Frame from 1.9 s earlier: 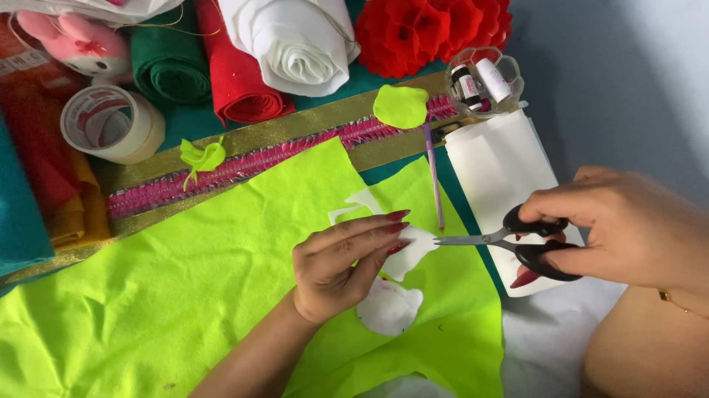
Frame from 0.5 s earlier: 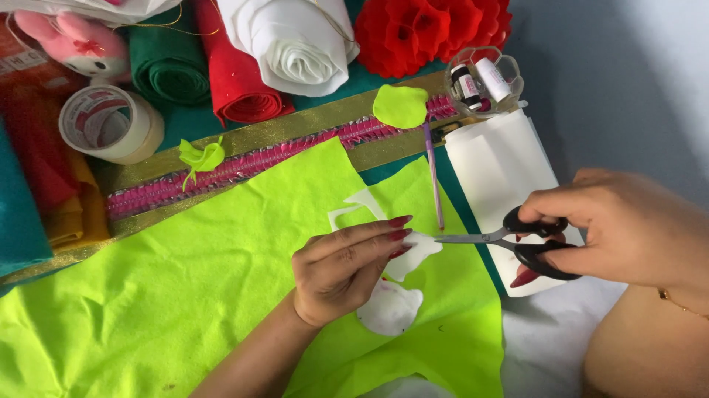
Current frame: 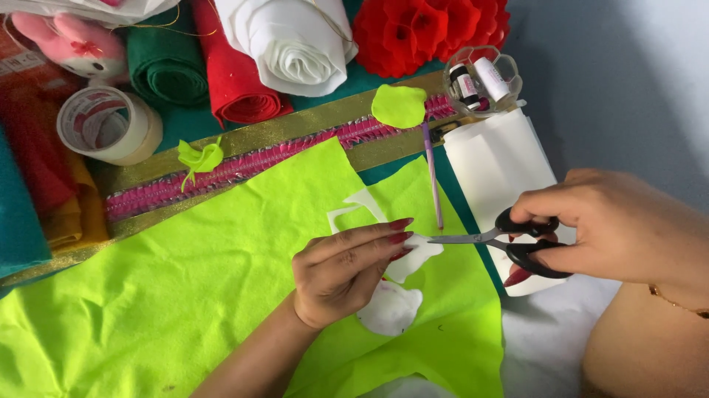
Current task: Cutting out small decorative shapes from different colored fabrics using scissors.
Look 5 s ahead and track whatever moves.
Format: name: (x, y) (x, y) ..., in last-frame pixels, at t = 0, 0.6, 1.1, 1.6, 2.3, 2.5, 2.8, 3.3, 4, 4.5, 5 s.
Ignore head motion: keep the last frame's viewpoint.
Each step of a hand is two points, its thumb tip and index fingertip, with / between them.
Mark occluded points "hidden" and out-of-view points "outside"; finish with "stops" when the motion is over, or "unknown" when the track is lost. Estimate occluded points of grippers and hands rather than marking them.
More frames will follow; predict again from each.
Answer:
black-handled scissors: (493, 239) (481, 242) (473, 244) (463, 246) stops
right hand: (533, 257)/(520, 238) (527, 261)/(514, 242) (517, 266)/(499, 237) (507, 276)/(490, 234) (510, 274)/(488, 228) (509, 275)/(489, 226) (508, 274)/(487, 227) (510, 274)/(489, 228) (509, 264)/(490, 230) (518, 260)/(495, 231) (519, 259)/(496, 229)

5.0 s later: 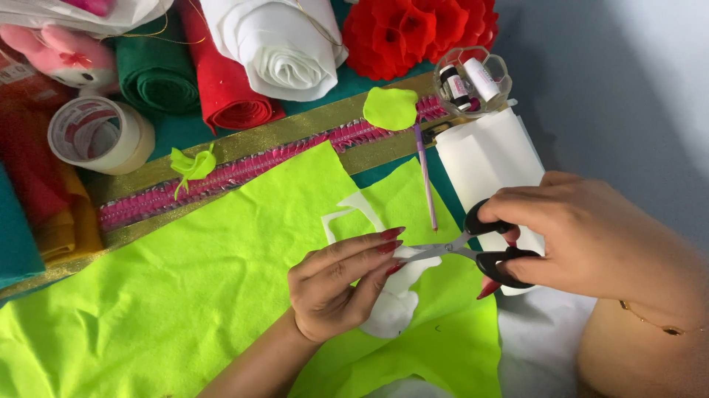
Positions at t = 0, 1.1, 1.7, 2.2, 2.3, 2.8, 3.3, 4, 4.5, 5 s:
black-handled scissors: (460, 245) (448, 239) (450, 232) (452, 231) (452, 229) (453, 227) (464, 173) (424, 284) (432, 292) (432, 284)
white cat-head fabric cutout: (407, 269) (399, 268) (400, 262) (402, 259) (402, 259) (397, 252) (361, 196) (358, 189) (358, 186) (362, 192)
white cat-head fabric cutout: (407, 269) (399, 268) (400, 262) (402, 259) (402, 259) (397, 252) (361, 196) (358, 189) (358, 186) (362, 192)
left hand: (396, 266)/(394, 251) (390, 261)/(377, 243) (388, 261)/(370, 238) (386, 264)/(368, 240) (387, 263)/(369, 242) (375, 255)/(360, 237) (336, 206)/(315, 186) (328, 201)/(325, 191) (332, 202)/(326, 189) (342, 205)/(329, 190)
right hand: (512, 260)/(488, 230) (491, 254)/(478, 229) (481, 256)/(469, 242) (481, 253)/(466, 249) (483, 253)/(468, 249) (476, 252)/(468, 251) (486, 196)/(485, 168) (465, 278)/(417, 243) (466, 284)/(429, 282) (459, 289)/(432, 292)

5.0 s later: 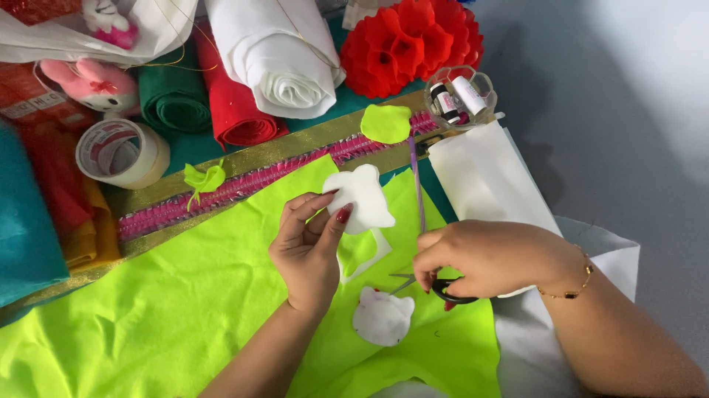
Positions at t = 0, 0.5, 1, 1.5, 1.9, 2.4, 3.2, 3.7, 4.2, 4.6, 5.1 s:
black-handled scissors: (425, 282) (419, 308) stops
white cat-head fabric cutout: (360, 199) (357, 196) (387, 233) (391, 221) (387, 221) (389, 225) (377, 208) (379, 217) (381, 218) (383, 223) (385, 225)
white cat-head fabric cutout: (360, 199) (357, 196) (387, 233) (391, 221) (387, 221) (389, 225) (377, 208) (379, 217) (381, 218) (383, 223) (385, 225)
left hand: (341, 212)/(329, 198) (349, 215)/(323, 197) (377, 226)/(380, 219) (379, 225)/(375, 212) (372, 226)/(370, 212) (370, 228)/(368, 210) (361, 227)/(340, 198) (362, 234)/(337, 204) (363, 234)/(342, 213) (365, 235)/(349, 219) (365, 235)/(351, 224)
right hand: (454, 290)/(429, 294) (387, 244)/(393, 207) (407, 227)/(400, 232) (416, 189)/(406, 195) (411, 212)/(389, 193) (419, 208)/(397, 213) (425, 188)/(420, 167) (414, 223)/(399, 192) (415, 226)/(403, 185) (413, 218)/(404, 206) (414, 223)/(402, 200)

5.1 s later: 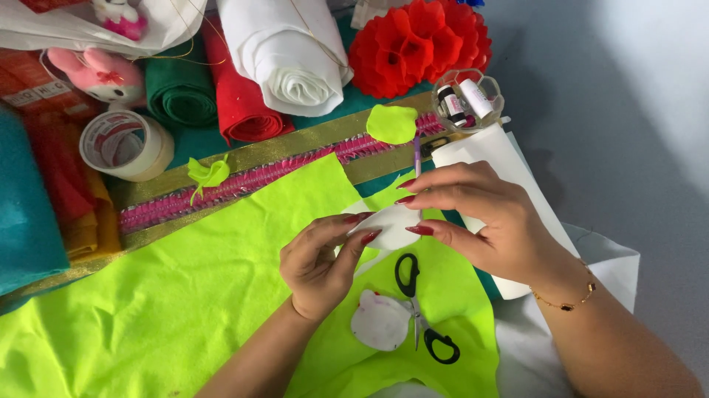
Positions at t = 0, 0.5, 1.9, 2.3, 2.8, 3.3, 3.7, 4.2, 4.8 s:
white cat-head fabric cutout: (390, 227) (390, 227) (436, 217) (431, 202) (352, 282) (353, 269) (487, 218) (424, 235) (417, 234)
white cat-head fabric cutout: (390, 227) (390, 227) (382, 216) (352, 193) (338, 170) (299, 215) (314, 233) (313, 241) (313, 241)
white fabric offcut strip: (371, 262) (371, 262) (371, 262) (371, 262) (371, 262) (346, 240) (598, 202) (426, 335) (366, 294)
left hand: (369, 236)/(356, 224) (368, 239)/(351, 219) (375, 223)/(375, 208) (328, 198)/(322, 179) (319, 191)/(301, 166) (329, 264)/(292, 224) (336, 267)/(319, 247) (421, 328)/(402, 255) (359, 278)/(368, 245)
right hand: (419, 225)/(409, 203) (419, 229)/(412, 206) (452, 191)/(435, 196) (457, 197)/(437, 187) (359, 261)/(341, 236) (373, 229)/(363, 207) (611, 180)/(652, 149) (477, 294)/(482, 273) (455, 266)/(453, 258)

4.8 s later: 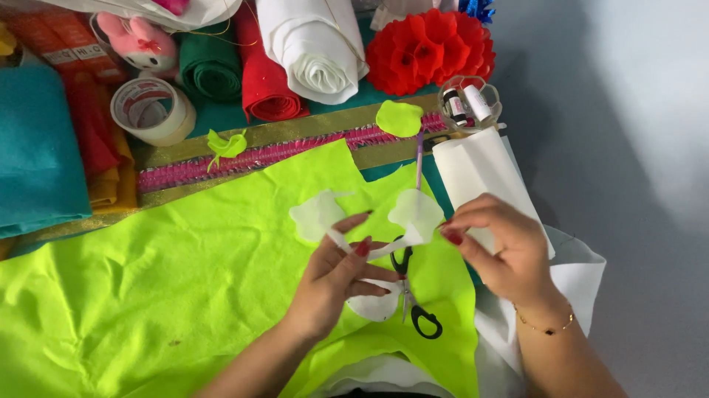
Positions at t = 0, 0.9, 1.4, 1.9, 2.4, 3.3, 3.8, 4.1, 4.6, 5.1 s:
white cat-head fabric cutout: (317, 217) (317, 217) (317, 217) (317, 217) (317, 217) (317, 217) (342, 211) (374, 180) (381, 181) (385, 181)
white fabric offcut strip: (371, 249) (332, 244) (229, 127) (235, 102) (238, 116) (244, 141) stops
lime green cat-head fabric cutout: (399, 118) (399, 118) (399, 118) (399, 118) (399, 118) (395, 119) (404, 214) (391, 214) (386, 203) (387, 201)
lime green fabric scraps: (226, 145) (226, 145) (226, 145) (230, 113) (229, 116) stops
left hand: (361, 246)/(370, 221) (313, 274)/(309, 258) (229, 146)/(222, 141) (226, 134)/(234, 132) (260, 117)/(261, 114) (319, 145)/(317, 145) (337, 224)/(333, 205) (360, 192)/(361, 182) (360, 207)/(383, 195) (368, 205)/(383, 193)
right hand: (449, 238)/(447, 231) (491, 181)/(496, 183) (495, 178)/(499, 181) (504, 172)/(508, 173) (463, 174)/(462, 160) (406, 123)/(403, 110) (423, 210)/(411, 202) (404, 209)/(407, 203) (399, 187)/(399, 183) (397, 188)/(401, 179)

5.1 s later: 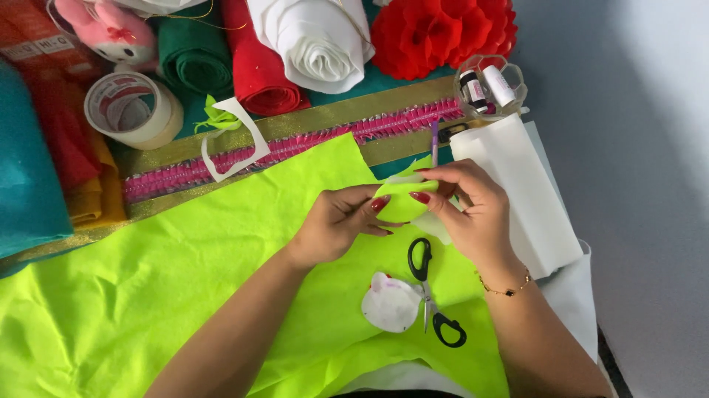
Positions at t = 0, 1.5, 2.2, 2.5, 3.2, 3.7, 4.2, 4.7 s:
white cat-head fabric cutout: (401, 180) (410, 187) (411, 190) (411, 189) (419, 184) (407, 193) (401, 199) (399, 204)
left hand: (382, 206)/(397, 192) (374, 203)/(383, 192) (372, 199)/(378, 201) (372, 199)/(377, 201) (372, 200)/(378, 198) (376, 205)/(374, 198) (386, 210)/(386, 197) (388, 212)/(385, 199)
right hand: (416, 188)/(420, 177) (434, 196)/(434, 196) (428, 199)/(430, 198) (428, 200)/(433, 198) (432, 199)/(436, 197) (430, 206)/(433, 181) (426, 204)/(424, 197) (415, 210)/(415, 207)

